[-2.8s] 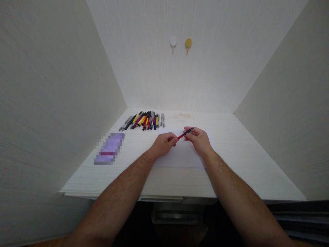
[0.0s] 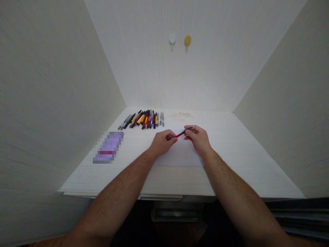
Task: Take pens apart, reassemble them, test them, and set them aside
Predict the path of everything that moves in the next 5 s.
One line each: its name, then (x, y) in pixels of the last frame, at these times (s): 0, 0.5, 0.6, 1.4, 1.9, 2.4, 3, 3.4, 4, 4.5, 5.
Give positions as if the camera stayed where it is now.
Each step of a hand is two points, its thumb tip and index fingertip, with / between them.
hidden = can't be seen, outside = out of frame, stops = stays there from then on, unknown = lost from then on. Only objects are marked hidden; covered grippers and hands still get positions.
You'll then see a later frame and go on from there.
red and black pen: (179, 134) (180, 135) (180, 136) (178, 135) (175, 134) (173, 137) (180, 134) stops
right hand: (185, 131)/(186, 128) (184, 133)/(182, 128) (183, 133)/(183, 129) (196, 123)/(197, 124) (199, 124)/(198, 125) (198, 125)/(197, 126) (194, 125)/(194, 126) (185, 130)/(186, 130) (188, 129)/(185, 130) stops

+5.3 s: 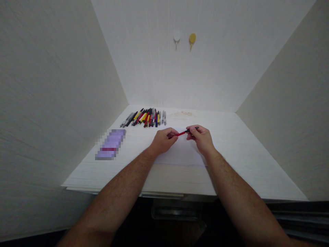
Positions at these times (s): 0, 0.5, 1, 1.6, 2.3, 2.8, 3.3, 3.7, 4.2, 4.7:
right hand: (190, 128)/(188, 129) (188, 129)/(186, 129) (187, 130)/(189, 131) (189, 130)/(189, 126) (189, 131)/(188, 126) (189, 128)/(193, 134) (188, 132)/(187, 128) (188, 129)/(189, 130) (188, 129)/(192, 133) (188, 129)/(189, 131)

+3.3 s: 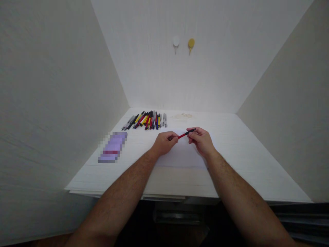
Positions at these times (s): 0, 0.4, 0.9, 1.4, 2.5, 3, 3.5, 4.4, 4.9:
red and black pen: (182, 136) (182, 135) (183, 136) (182, 136) (183, 135) (183, 135) (182, 135) (188, 132) (190, 132)
left hand: (177, 139)/(178, 140) (179, 139)/(179, 139) (180, 140)/(179, 139) (179, 140)/(179, 140) (179, 139)/(179, 137) (179, 138)/(179, 139) (179, 138)/(179, 137) (178, 138)/(181, 132) (180, 144)/(181, 138)
right hand: (188, 134)/(187, 130) (188, 131)/(190, 132) (188, 131)/(192, 135) (188, 131)/(189, 133) (188, 130)/(191, 134) (190, 130)/(188, 129) (190, 129)/(192, 133) (198, 125)/(195, 127) (197, 125)/(193, 127)

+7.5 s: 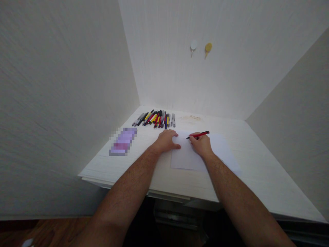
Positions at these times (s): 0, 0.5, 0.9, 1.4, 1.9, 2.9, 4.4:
red and black pen: (198, 135) (201, 135) (205, 131) (204, 134) (206, 134) (250, 129) (261, 138)
left hand: (180, 148)/(178, 136) (180, 148)/(177, 136) (179, 147)/(177, 136) (179, 147)/(177, 136) (179, 147)/(177, 136) (178, 145)/(177, 135) (171, 133)/(171, 133)
right hand: (191, 137)/(189, 138) (193, 137)/(192, 138) (207, 133)/(204, 123) (201, 134)/(198, 132) (203, 134)/(200, 133) (249, 135)/(247, 133) (203, 136)/(204, 138)

